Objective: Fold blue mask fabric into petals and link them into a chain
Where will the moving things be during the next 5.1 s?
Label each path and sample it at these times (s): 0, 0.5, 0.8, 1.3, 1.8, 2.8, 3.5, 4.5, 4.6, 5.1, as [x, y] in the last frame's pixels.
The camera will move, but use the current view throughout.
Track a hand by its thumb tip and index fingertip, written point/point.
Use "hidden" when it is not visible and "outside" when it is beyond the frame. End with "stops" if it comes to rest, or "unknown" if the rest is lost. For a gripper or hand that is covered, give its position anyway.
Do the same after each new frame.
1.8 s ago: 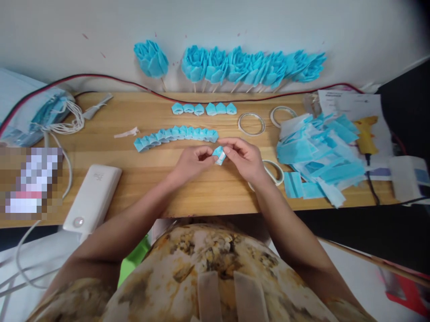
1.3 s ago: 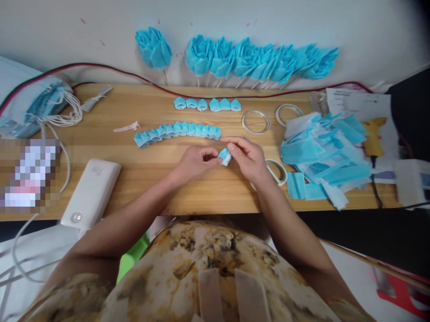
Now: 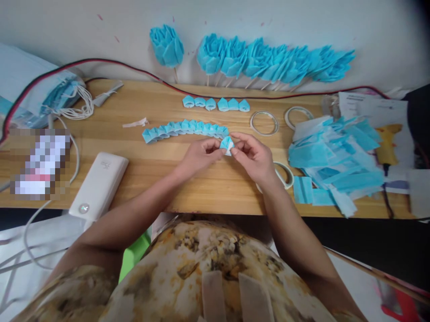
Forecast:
left hand: [226, 150]/[219, 155] [223, 148]/[217, 153] [224, 151]/[218, 156] [225, 151]/[217, 156] [227, 152]/[219, 157] [228, 155]/[221, 156] [225, 150]/[228, 153] [224, 150]/[226, 152] stops
right hand: [231, 150]/[228, 136] [231, 149]/[227, 150] [230, 151]/[227, 154] [232, 149]/[228, 154] [237, 145]/[233, 138] [231, 150]/[228, 139] stops

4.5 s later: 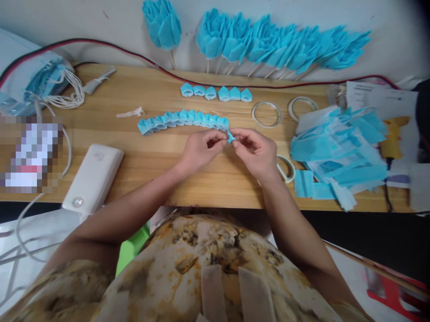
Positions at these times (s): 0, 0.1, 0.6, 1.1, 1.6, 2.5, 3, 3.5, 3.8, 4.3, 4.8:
folded blue fabric petal: [230, 137] [233, 136] [229, 139] [228, 141] [226, 139] [230, 136] [230, 136] [231, 136] [231, 135] [235, 128] [233, 130]
left hand: [224, 141]/[226, 144] [225, 141]/[227, 144] [230, 144]/[225, 142] [232, 145]/[225, 148] [232, 144]/[222, 146] [225, 141]/[226, 143] [221, 143]/[225, 145] [222, 142]/[225, 146] [218, 137]/[220, 141] [127, 94]/[121, 95] unknown
right hand: [231, 142]/[227, 132] [232, 141]/[229, 131] [233, 141]/[228, 132] [226, 146]/[223, 135] [229, 142]/[231, 146] [233, 143]/[233, 147] [229, 143]/[230, 149] [230, 143]/[231, 148] [232, 140]/[235, 146] [238, 136]/[240, 139] [235, 137]/[238, 138]

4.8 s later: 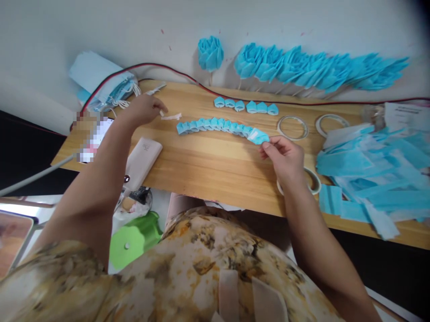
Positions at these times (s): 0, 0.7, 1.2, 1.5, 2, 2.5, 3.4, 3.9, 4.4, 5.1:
folded blue fabric petal: [259, 138] [253, 142] [248, 138] [250, 146] [252, 137] stops
right hand: [260, 143]/[262, 145] [256, 147]/[257, 150] [256, 152]/[254, 143] [255, 143]/[249, 142] [255, 137]/[254, 140] [253, 136]/[252, 142] [251, 139]/[250, 144] [250, 139]/[250, 144] [249, 139]/[250, 144] [254, 134]/[254, 140]

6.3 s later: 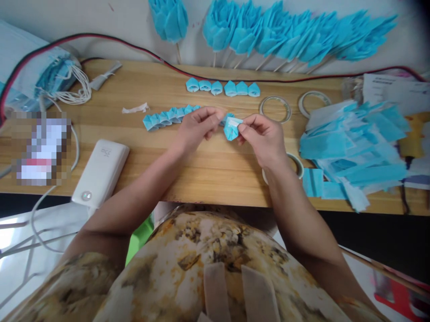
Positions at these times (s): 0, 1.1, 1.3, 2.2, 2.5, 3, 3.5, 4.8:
left hand: [226, 112]/[220, 121] [228, 130]/[227, 133] [226, 131]/[227, 135] [222, 130]/[225, 134] [222, 130]/[225, 135] [222, 117]/[222, 125] [225, 126]/[223, 130] [223, 127]/[223, 132]
right hand: [233, 122]/[238, 131] [229, 130]/[231, 134] [228, 130]/[231, 135] [229, 130]/[231, 135] [228, 129]/[231, 135] [232, 124]/[236, 131] [230, 125]/[232, 132] [231, 131]/[231, 135]

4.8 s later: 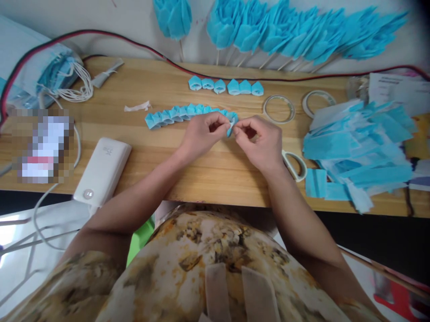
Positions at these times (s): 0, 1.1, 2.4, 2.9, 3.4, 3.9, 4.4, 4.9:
folded blue fabric petal: [230, 129] [232, 132] hidden hidden hidden hidden hidden [240, 124]
small white tape backing strip: hidden hidden [139, 95] [143, 102] [146, 109] [149, 115] [123, 104] [123, 104]
right hand: [234, 130]/[234, 134] [234, 130]/[233, 136] [144, 91]/[140, 97] [143, 89]/[146, 97] [136, 99]/[125, 102] [165, 111]/[153, 120] [131, 75]/[103, 77] [255, 113]/[252, 101]

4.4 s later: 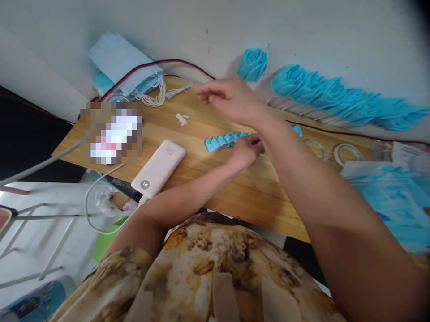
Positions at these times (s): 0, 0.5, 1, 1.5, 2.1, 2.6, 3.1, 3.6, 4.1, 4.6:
folded blue fabric petal: hidden [296, 160] [294, 162] [298, 157] [311, 149] [310, 150] [292, 164] [280, 166] stops
right hand: [211, 101]/[192, 97] [307, 153]/[306, 143] [305, 167]/[298, 167] [307, 161]/[306, 164] [318, 146]/[321, 152] [317, 146]/[317, 153] [298, 161]/[300, 165] [285, 165]/[288, 167] [282, 164]/[286, 165] [284, 162]/[291, 168]

